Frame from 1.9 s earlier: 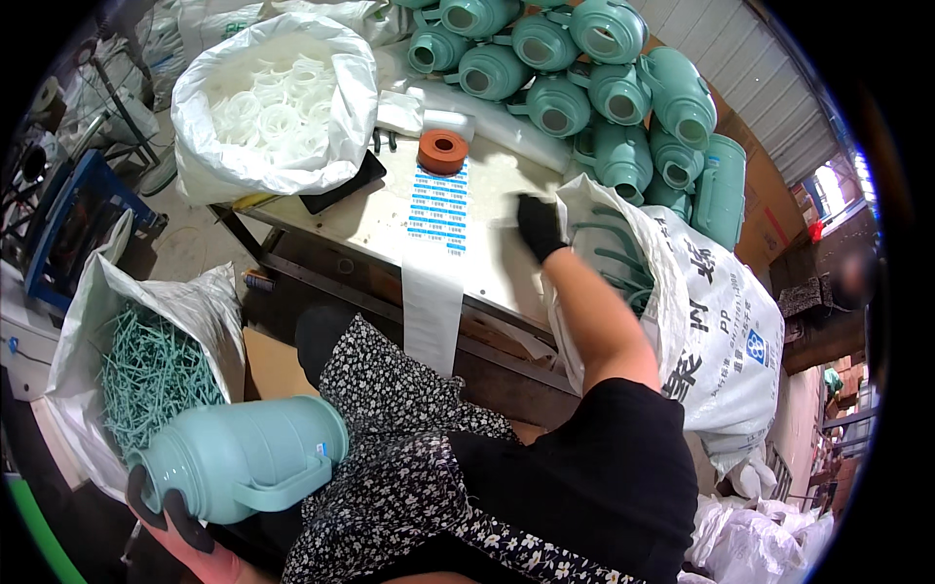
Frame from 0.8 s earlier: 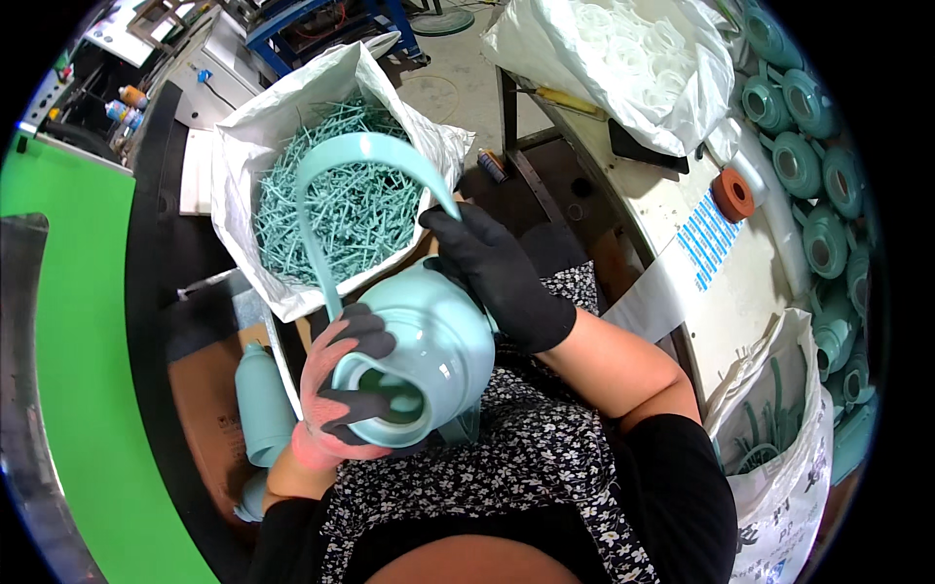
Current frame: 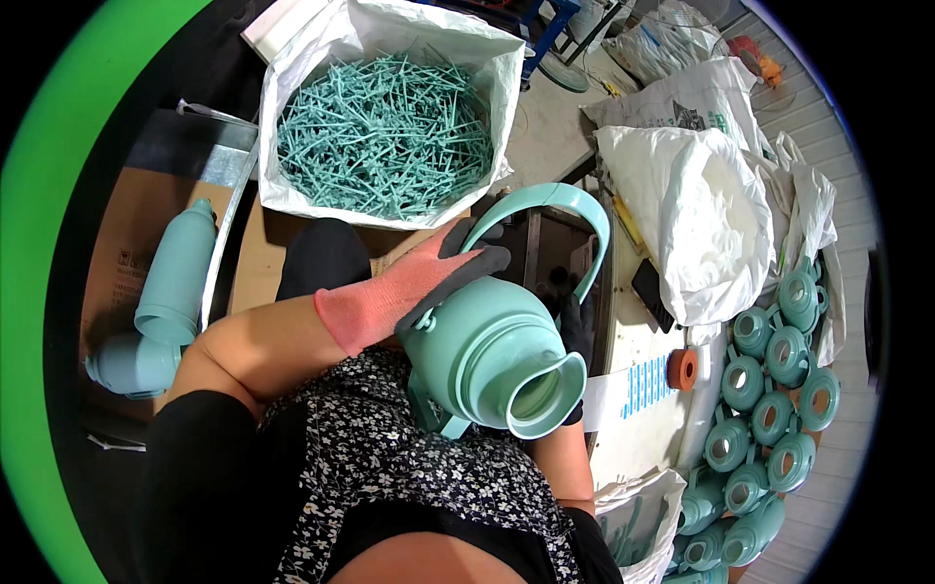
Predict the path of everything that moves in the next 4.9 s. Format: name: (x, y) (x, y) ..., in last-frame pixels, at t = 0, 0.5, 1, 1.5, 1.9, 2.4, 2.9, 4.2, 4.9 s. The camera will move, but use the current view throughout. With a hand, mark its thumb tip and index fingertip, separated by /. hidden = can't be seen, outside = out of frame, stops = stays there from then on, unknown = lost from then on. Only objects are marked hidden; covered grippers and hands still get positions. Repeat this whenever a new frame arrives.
teal thermos shell: (489, 350) (538, 345) (603, 299) (849, 334) (841, 327) stops
teal thermos shell: (177, 274) (177, 274) (177, 274) (177, 274) (177, 274) (179, 263) (230, 142) (609, 340) (623, 143)
curved teal carrying handle: (552, 196) (541, 239) hidden hidden hidden hidden hidden hidden hidden
left hand: (496, 253)/(492, 262) (483, 225)/(477, 204) (396, 176)/(405, 140) (433, 195)/(447, 183) (266, 241)/(269, 227) (168, 329)/(166, 325) (160, 259)/(150, 234) (442, 355)/(475, 258) (414, 228)/(357, 92)
right hand: (568, 303)/(564, 283) (508, 415)/(617, 375) (611, 359)/(620, 338) (823, 318)/(830, 343) (700, 229)/(700, 213) (449, 316)/(447, 301) (473, 272)/(482, 246) (488, 353)/(500, 336) (688, 219)/(689, 228)

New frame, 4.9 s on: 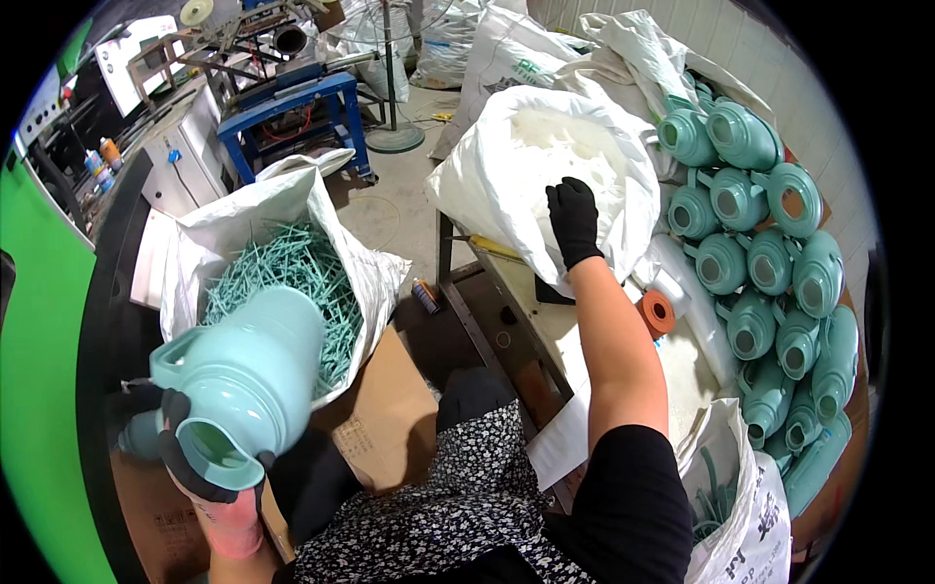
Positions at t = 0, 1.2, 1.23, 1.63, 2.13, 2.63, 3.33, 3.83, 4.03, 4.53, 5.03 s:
teal thermos shell: (245, 383) (408, 477) (410, 476) (459, 485) (485, 501) (400, 462) (332, 422) (599, 580) (620, 562) (639, 522) outside
curved teal carrying handle: hidden hidden hidden hidden hidden hidden hidden hidden hidden (712, 428) (692, 402)
small blue and white sticker: hidden hidden hidden hidden hidden (432, 423) (310, 430) hidden hidden hidden hidden
left hand: (271, 453)/(169, 412) (443, 521)/(460, 470) (440, 521)/(455, 469) (336, 412)/(340, 403) (273, 388)/(271, 361) (340, 411)/(336, 364) (240, 440)/(224, 411) (391, 507)/(313, 386) (381, 469)/(338, 385) (336, 464)/(292, 385) (337, 487)/(305, 435)
right hand: (550, 194)/(558, 198) (470, 522)/(470, 516) (472, 522)/(472, 515) (595, 401)/(600, 386) (612, 399)/(620, 394) (436, 438)/(422, 342) (534, 403)/(520, 382) (391, 494)/(400, 469) (459, 446)/(452, 406) (657, 440)/(661, 439) (664, 347)/(659, 354)

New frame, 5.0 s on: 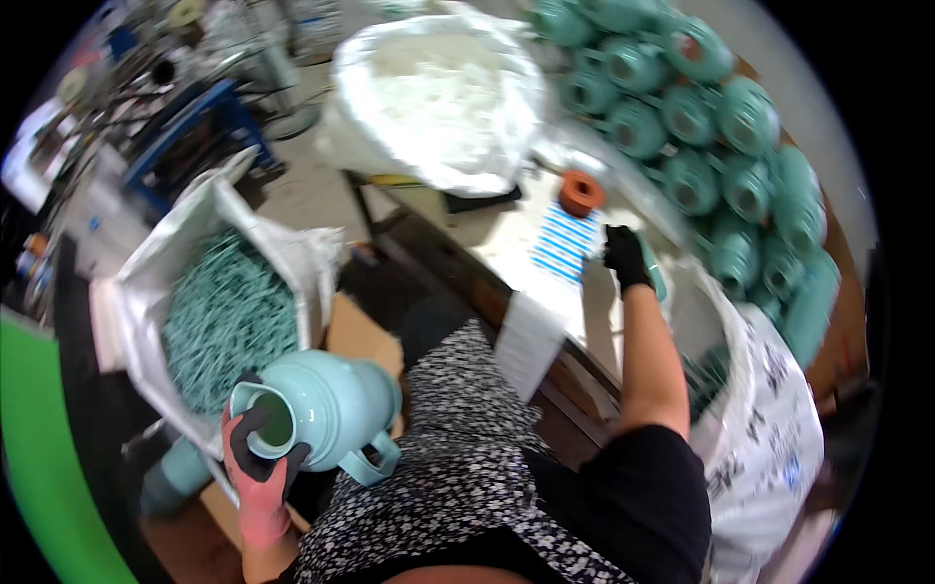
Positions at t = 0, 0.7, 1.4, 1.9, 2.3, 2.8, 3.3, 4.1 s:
teal thermos shell: (321, 409) (309, 442) (317, 447) (295, 469) (331, 433) (582, 399) (814, 130) hidden
curved teal carrying handle: (653, 274) (278, 149) (284, 246) (282, 266) (263, 290) hidden hidden hidden
left hand: (307, 451)/(260, 410) (324, 503)/(267, 479) (270, 408)/(223, 372) (276, 390)/(287, 359) (278, 359)/(249, 332) (266, 381)/(249, 339) (235, 396)/(225, 369) (309, 530)/(296, 531)
right hand: (605, 228)/(602, 236) (365, 294)/(331, 275) (388, 320)/(371, 321) (415, 313)/(396, 308) (394, 456)/(362, 388) (523, 256)/(520, 222) (828, 152)/(827, 155) (635, 104)/(642, 78)

